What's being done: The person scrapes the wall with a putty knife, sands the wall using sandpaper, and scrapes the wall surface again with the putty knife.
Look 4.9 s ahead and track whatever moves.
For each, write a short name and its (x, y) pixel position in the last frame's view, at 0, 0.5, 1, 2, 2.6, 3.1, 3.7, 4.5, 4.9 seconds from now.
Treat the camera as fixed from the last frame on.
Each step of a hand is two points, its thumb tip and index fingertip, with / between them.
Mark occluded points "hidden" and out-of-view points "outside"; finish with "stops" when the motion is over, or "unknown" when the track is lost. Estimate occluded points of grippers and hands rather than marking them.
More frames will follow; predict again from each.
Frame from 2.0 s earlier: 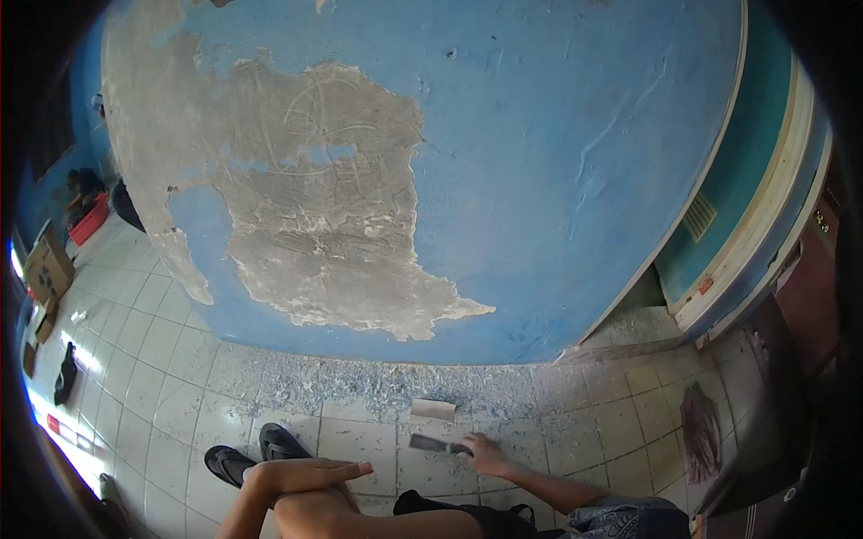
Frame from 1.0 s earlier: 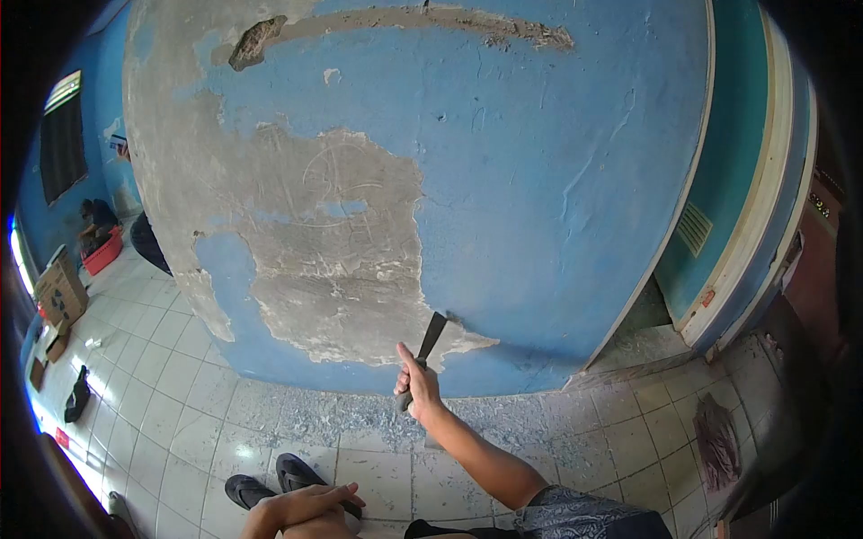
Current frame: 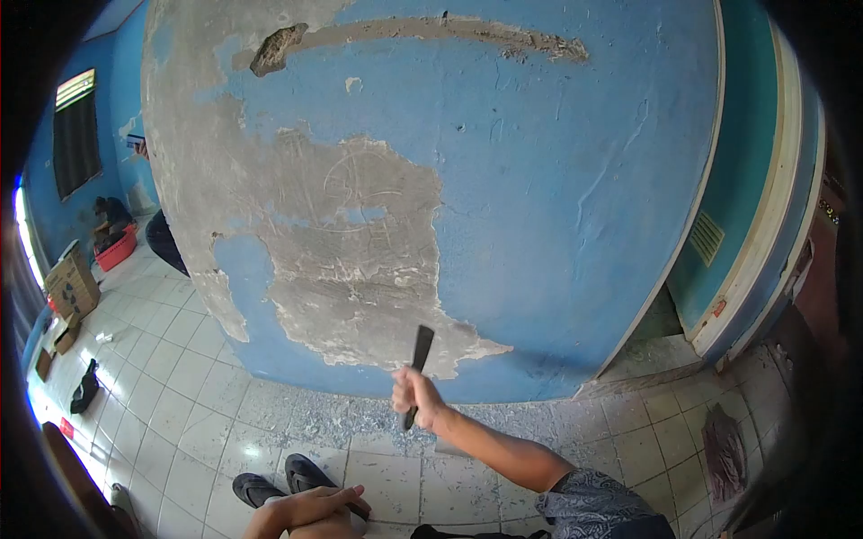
putty knife with green and black handle: (417, 375) (412, 380) (423, 376) (442, 384) (473, 364) (455, 380) (438, 403) (451, 395) (452, 394)
right hand: (396, 369)/(413, 385) (394, 374)/(400, 388) (405, 372)/(421, 385) (423, 381)/(442, 392) (461, 353)/(470, 370) (441, 371)/(453, 389) (422, 399)/(439, 412) (436, 387)/(453, 401) (438, 390)/(444, 402)

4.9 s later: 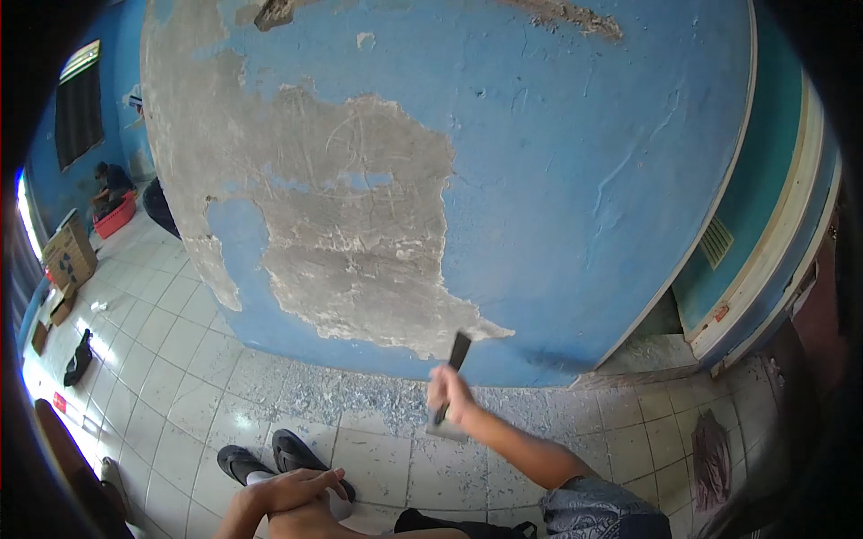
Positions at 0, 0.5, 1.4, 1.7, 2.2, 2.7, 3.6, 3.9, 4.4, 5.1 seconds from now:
putty knife with green and black handle: (449, 377) (449, 381) (466, 358) (454, 369) (427, 449) (412, 489) stops
piece of sandpaper: (448, 431) (448, 431) (448, 431) (448, 431) (448, 431) (448, 431) (462, 369) (468, 340) (466, 332) (472, 320)
right hand: (435, 371)/(440, 384) (431, 380)/(451, 391) (448, 350)/(466, 365) (439, 361)/(456, 378) (411, 451)/(418, 460) (431, 450)/(432, 428) (483, 353)/(474, 355) (491, 324)/(475, 324) (485, 320)/(470, 320) (495, 308)/(488, 307)

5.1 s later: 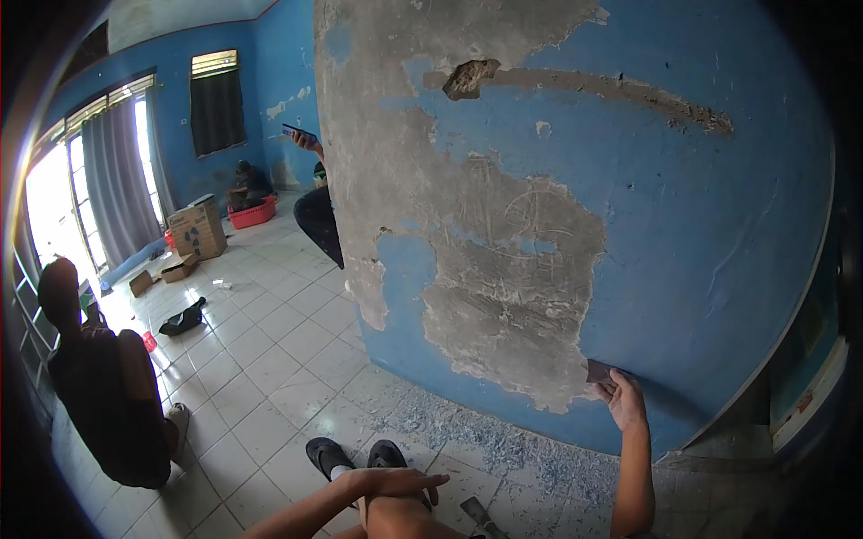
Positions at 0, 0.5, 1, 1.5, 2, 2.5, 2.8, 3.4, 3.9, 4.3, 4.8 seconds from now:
piece of sandpaper: (601, 372) (603, 378) (606, 376) (609, 376) (614, 378) (607, 387) (591, 403) (610, 386) (615, 389) (601, 425) (659, 361)
right hand: (615, 371)/(610, 369) (615, 376)/(608, 375) (617, 370)/(610, 372) (619, 371)/(611, 374) (621, 379)/(611, 382) (615, 385)/(605, 390) (599, 400)/(590, 405) (615, 386)/(606, 389) (623, 388)/(614, 392) (609, 420)/(602, 425) (636, 370)/(643, 369)

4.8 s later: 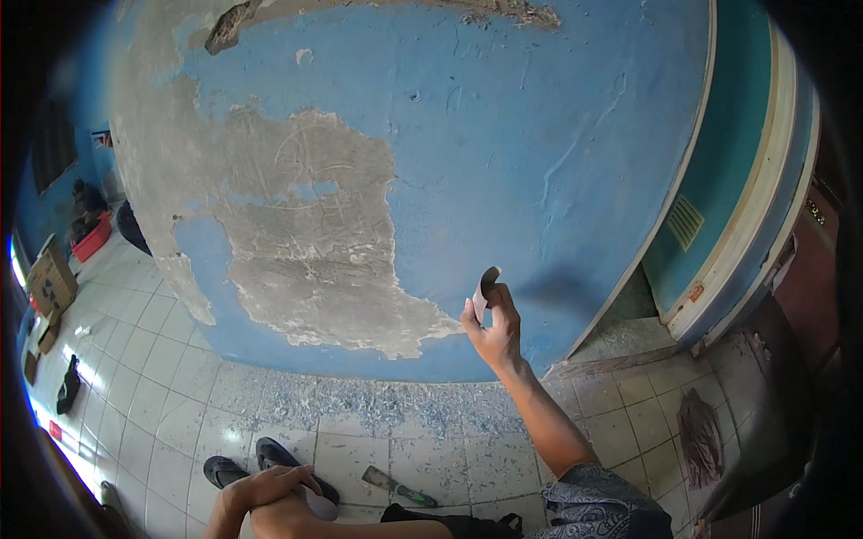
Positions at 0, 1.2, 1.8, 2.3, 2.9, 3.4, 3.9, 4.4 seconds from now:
piece of sandpaper: (485, 292) (502, 303) (494, 286) (480, 298) (486, 283) stops
left hand: (306, 470)/(319, 494) (356, 509)/(354, 477) (327, 502)/(312, 472) (329, 431)/(328, 400) (290, 450)/(291, 430) (335, 477)/(336, 452) (347, 483)/(350, 458) (349, 489)/(352, 463)
right hand: (471, 302)/(478, 299) (490, 313)/(496, 310) (499, 301)/(494, 288) (480, 317)/(468, 298) (491, 302)/(480, 286) stops

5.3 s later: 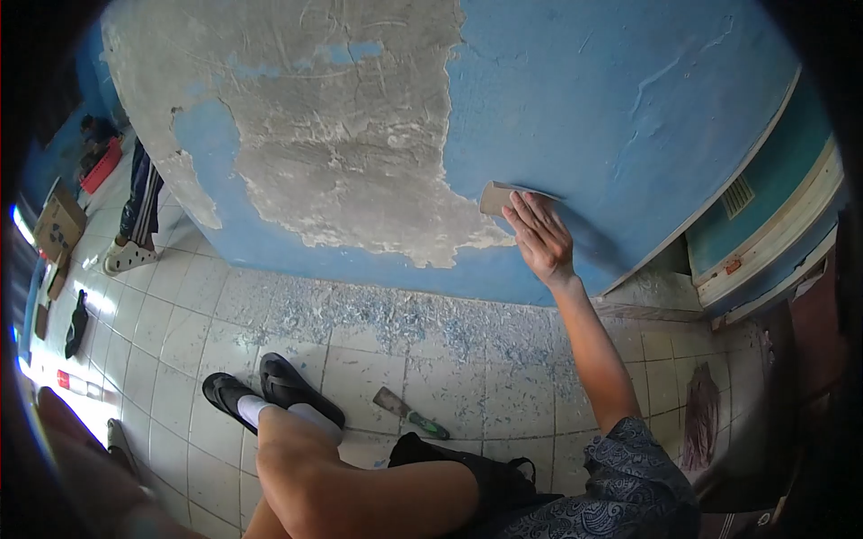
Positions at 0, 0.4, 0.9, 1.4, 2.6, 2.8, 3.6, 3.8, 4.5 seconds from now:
piece of sandpaper: (514, 202) (509, 187) (409, 287) (393, 322) (562, 57) (573, 48) hidden hidden (557, 62)
left hand: (226, 373)/(146, 299) (351, 382)/(342, 345) (363, 368)/(358, 288) (364, 391)/(374, 373) (525, 99)/(570, 82) (535, 92)/(579, 77) (466, 85)/(484, 66) (501, 82)/(541, 71) (520, 104)/(562, 74)
right hand: (522, 223)/(509, 207) (512, 204)/(498, 194) (420, 318)/(407, 299) (539, 373)/(555, 352) (582, 408)/(608, 400) (580, 406)/(605, 396) (577, 405)/(604, 395) (577, 404)/(601, 394) (572, 348)/(573, 338)

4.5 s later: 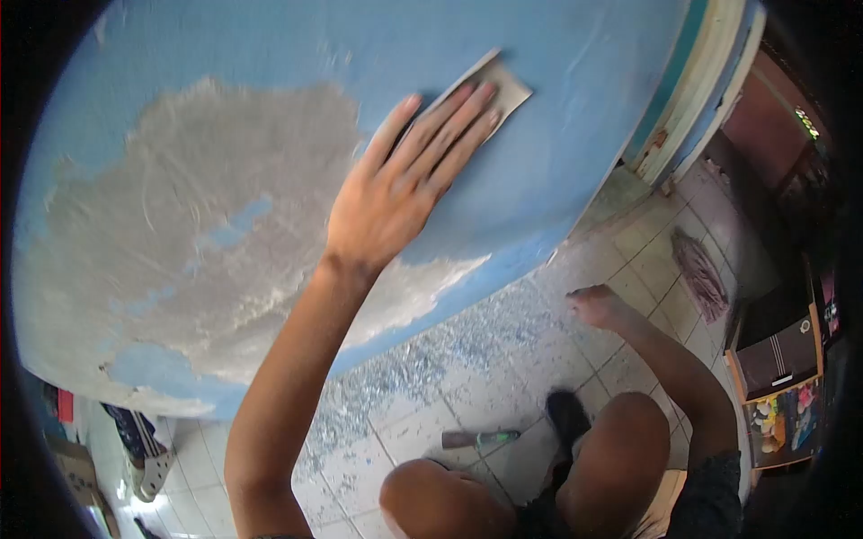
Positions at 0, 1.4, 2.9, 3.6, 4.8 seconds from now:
piece of sandpaper: (479, 100) (448, 225) (434, 184) (457, 239) (369, 190)
left hand: (455, 170)/(496, 118) (423, 262)/(455, 223) (402, 232)/(427, 195) (421, 271)/(452, 244) (353, 238)/(382, 195)
right hand: (576, 312)/(570, 302) (463, 371)/(458, 363) (445, 353)/(449, 385) (457, 373)/(454, 375) (488, 385)/(484, 372)

